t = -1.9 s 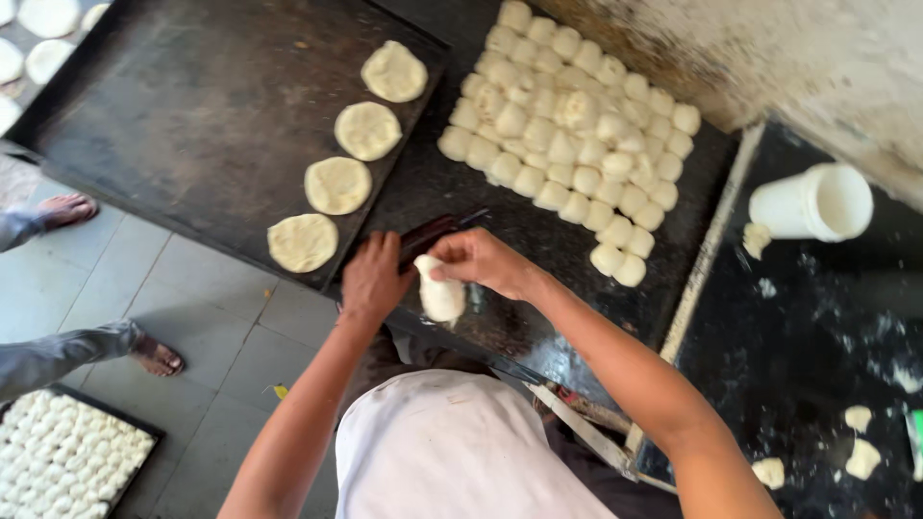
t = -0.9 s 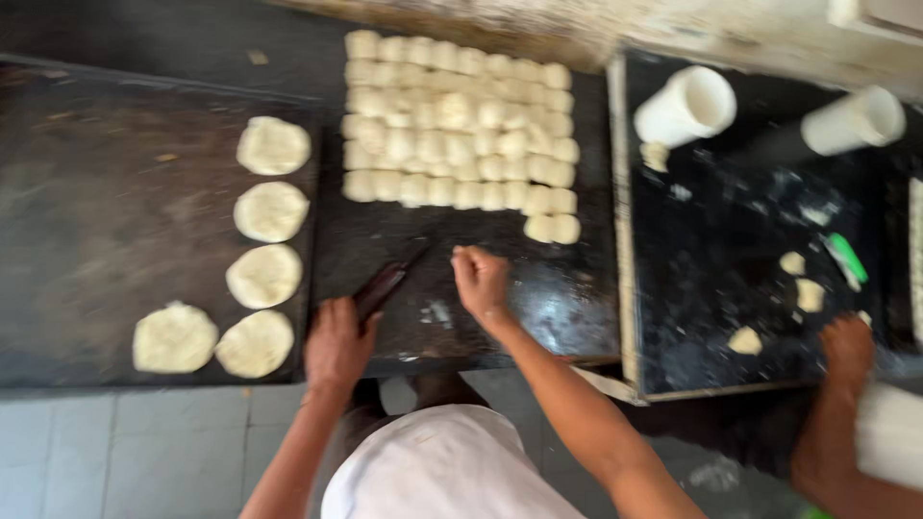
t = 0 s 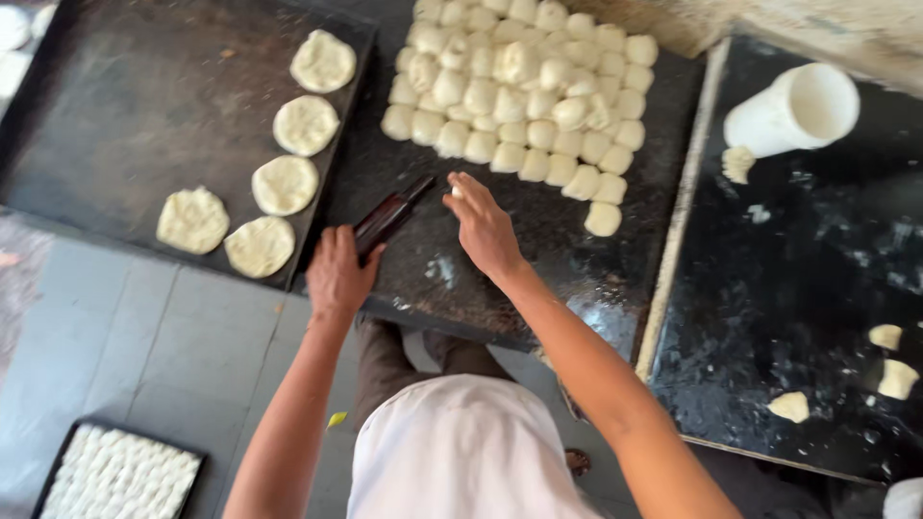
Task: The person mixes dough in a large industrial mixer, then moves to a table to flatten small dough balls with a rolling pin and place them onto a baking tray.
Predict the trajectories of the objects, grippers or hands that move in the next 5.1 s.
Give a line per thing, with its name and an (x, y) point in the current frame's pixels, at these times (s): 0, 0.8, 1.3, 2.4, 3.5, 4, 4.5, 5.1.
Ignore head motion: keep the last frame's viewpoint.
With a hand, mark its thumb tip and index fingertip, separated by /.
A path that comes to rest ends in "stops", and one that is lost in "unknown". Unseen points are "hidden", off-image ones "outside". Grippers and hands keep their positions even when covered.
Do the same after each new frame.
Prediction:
dark wooden rolling pin: (378, 223) (386, 232) (437, 244) (400, 233) (399, 221) (392, 221) (449, 262) (392, 238)
piece of pale dough: (459, 192) (453, 254) (450, 251) (186, 155) (226, 164) stops
piece of pale dough: (603, 219) (603, 219) (603, 219) (603, 219) (508, 259) (449, 255) (462, 255) (451, 262)
left hand: (382, 250)/(350, 235) (389, 260)/(353, 242) (440, 247)/(410, 217) (381, 268)/(370, 234) (388, 248)/(367, 219) (389, 248)/(362, 221) (442, 270)/(416, 239) (398, 261)/(366, 242)
right hand: (463, 224)/(450, 210) (412, 315)/(436, 245) (477, 198)/(474, 190) (197, 171)/(208, 173) (501, 278)/(512, 240) (437, 281)/(455, 226) (490, 213)/(487, 197) (454, 245)/(468, 230)

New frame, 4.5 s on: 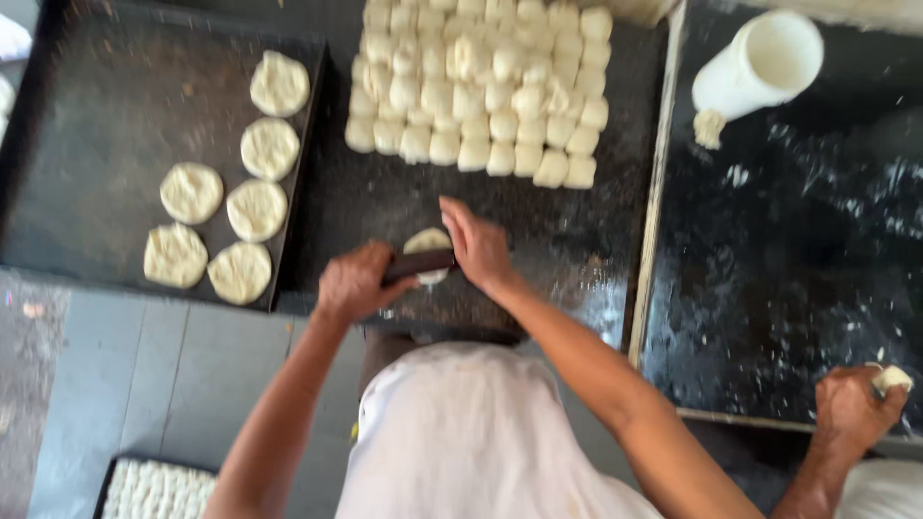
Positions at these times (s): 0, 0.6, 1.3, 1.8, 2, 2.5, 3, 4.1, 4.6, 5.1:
dark wooden rolling pin: (415, 264) (360, 248) (363, 244) (357, 245) (352, 239) (354, 240) (409, 231) (362, 240) (367, 247) (357, 224)
piece of pale dough: (428, 255) (420, 263) (211, 139) stops
piece of pale dough: (361, 134) (361, 134) (361, 134) (370, 136) (450, 234) (421, 254) (430, 249) (221, 87) (230, 74) (230, 74)
piece of pale dough: (388, 136) (388, 136) (388, 136) (388, 136) (388, 136) (388, 136) (388, 136) (388, 136) (354, 130) (403, 224)
left hand: (410, 272)/(382, 245) (368, 269)/(335, 254) (352, 275)/(327, 252) (354, 267)/(328, 249) (354, 260)/(323, 247) (359, 262)/(323, 246) (405, 259)/(380, 235) (359, 262)/(334, 235) (360, 268)/(341, 236) (359, 250)/(327, 231)
right hand: (449, 211)/(443, 196) (420, 247)/(433, 230) (239, 144)/(210, 122) (376, 147)/(366, 135) (444, 256)/(439, 222) (435, 263)/(408, 235) (436, 224)/(438, 208) (232, 89)/(230, 96) (337, 156)/(343, 133) (435, 261)/(440, 225)

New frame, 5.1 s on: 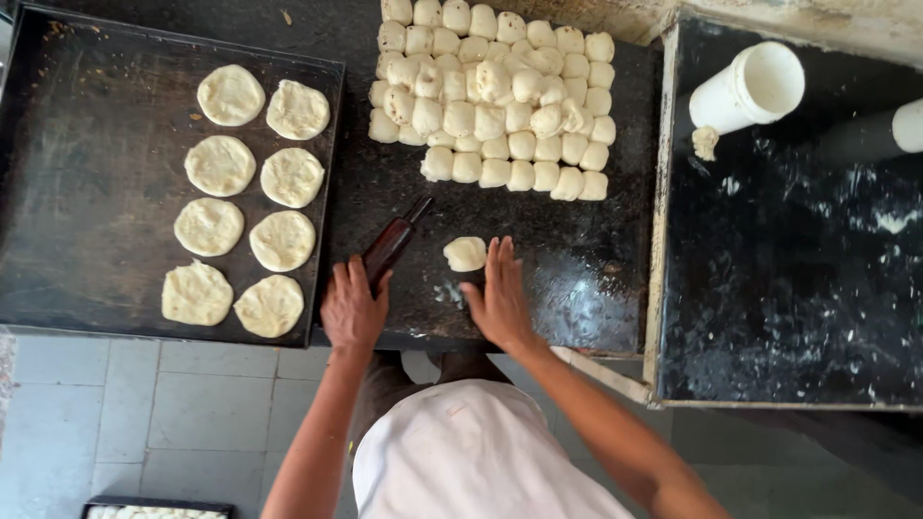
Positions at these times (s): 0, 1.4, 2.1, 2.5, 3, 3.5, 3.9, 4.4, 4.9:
dark wooden rolling pin: (384, 249) (427, 296) (393, 267) (402, 266) (391, 261) (390, 264) (402, 250) (446, 277) (380, 269)
piece of pale dough: (464, 254) (464, 254) (71, 298) (121, 289) stops
piece of pale dough: (437, 164) (437, 164) (437, 164) (437, 164) (468, 238) (442, 271) (456, 270) (459, 278) (439, 308)
left hand: (387, 276)/(354, 260) (430, 304)/(402, 276) (383, 297)/(371, 277) (397, 295)/(374, 270) (393, 281)/(363, 270) (395, 287)/(361, 276) (415, 279)/(378, 264) (450, 277)/(424, 246) (386, 296)/(357, 279)
right hand: (466, 282)/(472, 247) (470, 250)/(467, 234) (126, 304)/(124, 304) (217, 288)/(200, 263) (481, 248)/(475, 226) (453, 273)/(436, 252) (441, 314)/(443, 275) (475, 230)/(471, 217) (414, 306)/(413, 302)

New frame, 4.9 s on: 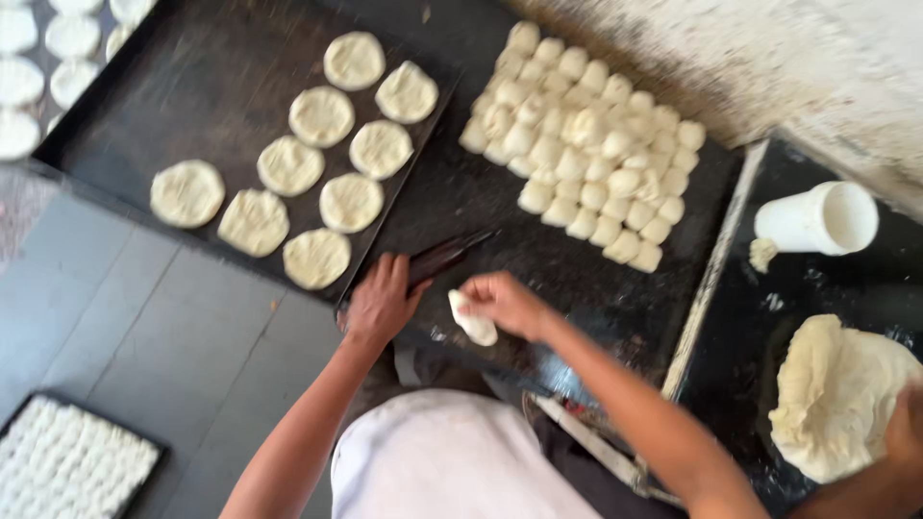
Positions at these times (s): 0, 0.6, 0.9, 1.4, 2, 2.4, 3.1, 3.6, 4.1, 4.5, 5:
dark wooden rolling pin: (430, 261) (454, 268) (433, 274) (438, 257) (448, 248) (494, 282) (439, 255) (457, 243) (444, 250) (448, 242) (451, 252)
piece of pale dough: (473, 317) (233, 130) stops
piece of pale dough: (535, 198) (535, 198) (506, 182) (514, 279) (514, 266) (509, 282) (489, 307) (271, 77) stops
piece of pale dough: (560, 212) (560, 212) (560, 212) (560, 212) (560, 212) (560, 212) (560, 212) (560, 212) (568, 205) (517, 266) (508, 281)
left hand: (425, 288)/(406, 262) (424, 301)/(429, 280) (416, 299)/(411, 268) (431, 281)/(407, 256) (443, 280)/(417, 256) (491, 288)/(470, 254) (427, 276)/(411, 247) (419, 281)/(418, 251) (431, 272)/(413, 245) (439, 269)/(416, 245) (449, 276)/(424, 249)
right hand: (452, 305)/(452, 302) (233, 150)/(229, 137) (456, 195)/(476, 170) (517, 295)/(531, 265) (476, 325)/(506, 268) (533, 245)/(531, 233) (470, 285)/(473, 278) (267, 75)/(266, 74) (567, 212)/(569, 197) (522, 276)/(530, 252) (468, 331)/(499, 271)

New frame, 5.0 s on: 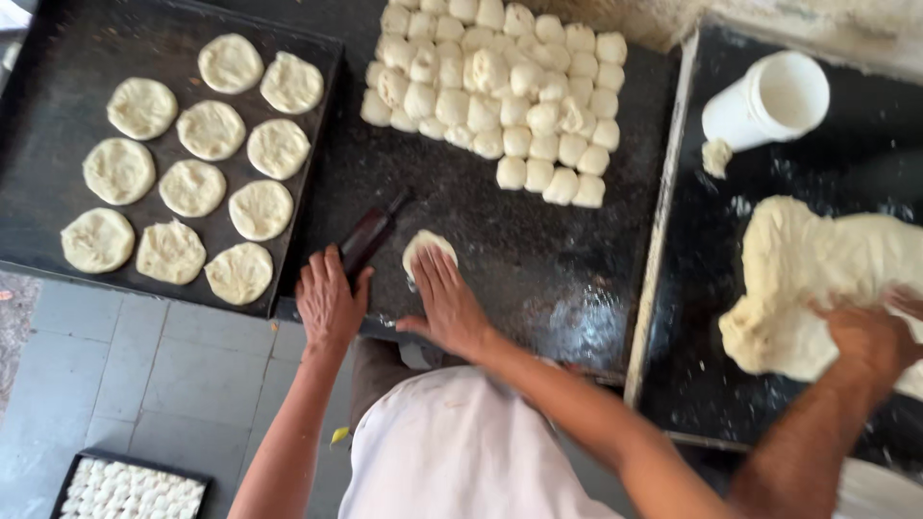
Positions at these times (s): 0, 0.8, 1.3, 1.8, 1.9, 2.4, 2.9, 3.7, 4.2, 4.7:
dark wooden rolling pin: (362, 239) (394, 257) (351, 235) (361, 236) (356, 240) (369, 223) (364, 244) (416, 233) (367, 237) (392, 230)
piece of pale dough: (428, 255) (419, 236) (238, 151) (180, 41) stops
piece of pale dough: (511, 173) (511, 173) (511, 173) (511, 173) (511, 173) (454, 247) (429, 259) (432, 251) (401, 282) (47, 215)
left hand: (367, 264)/(331, 243) (397, 274)/(361, 256) (359, 255)/(329, 238) (365, 262)/(344, 247) (365, 259)/(342, 245) (369, 249)/(334, 234) (368, 265)/(332, 252) (424, 247)/(392, 222) (362, 261)/(339, 244) (376, 270)/(369, 252)
right hand: (390, 316)/(412, 247) (445, 231)/(455, 207) (254, 154)/(250, 147) (256, 123)/(230, 108) (348, 179)/(334, 157) (457, 263)/(460, 228) (418, 289)/(413, 237) (453, 199)/(450, 187) (363, 265)/(365, 260) (15, 203)/outside

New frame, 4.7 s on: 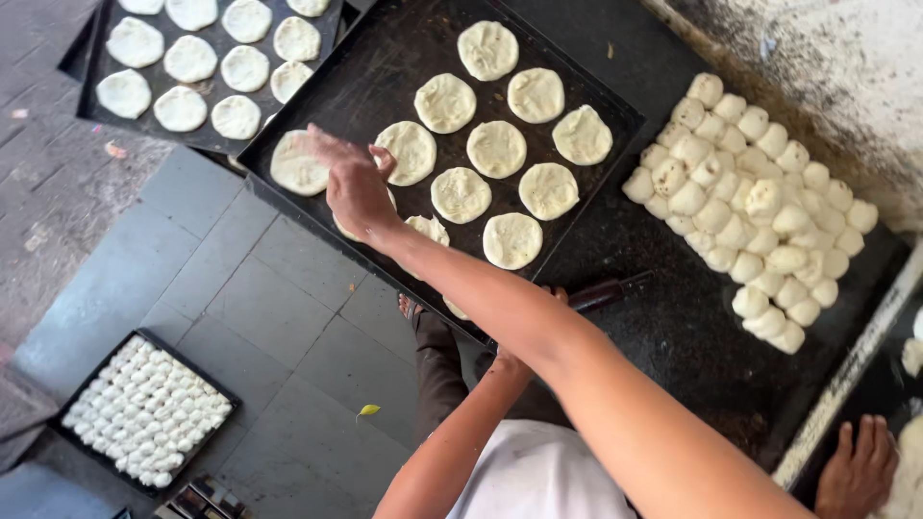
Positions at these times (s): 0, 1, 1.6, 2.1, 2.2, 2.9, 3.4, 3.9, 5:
dark wooden rolling pin: (586, 298) (595, 293) (592, 333) (629, 324) (631, 334) (608, 316) (594, 305) (599, 301) (617, 300)
piece of pale dough: (750, 303) (657, 347) (641, 368) (651, 354) (651, 354) (543, 312) (366, 110) stops
piece of pale dough: (766, 321) (766, 321) (766, 321) (766, 321) (766, 321) (766, 321) (766, 321) (777, 319) (634, 334)
left hand: (553, 327)/(552, 307) (589, 319)/(565, 295) (592, 345)/(568, 323) (632, 335)/(601, 304) (635, 347)/(613, 309) (572, 323)/(561, 297) (555, 330)/(561, 311) (584, 325)/(569, 295) (609, 331)/(584, 305)
right hand: (333, 168)/(308, 160) (668, 355)/(698, 327) (599, 397)/(635, 347) (679, 295)/(675, 283) (678, 307)/(676, 292) (552, 301)/(541, 300) (431, 139)/(413, 119) (784, 328)/(808, 311) (628, 376)/(640, 338)

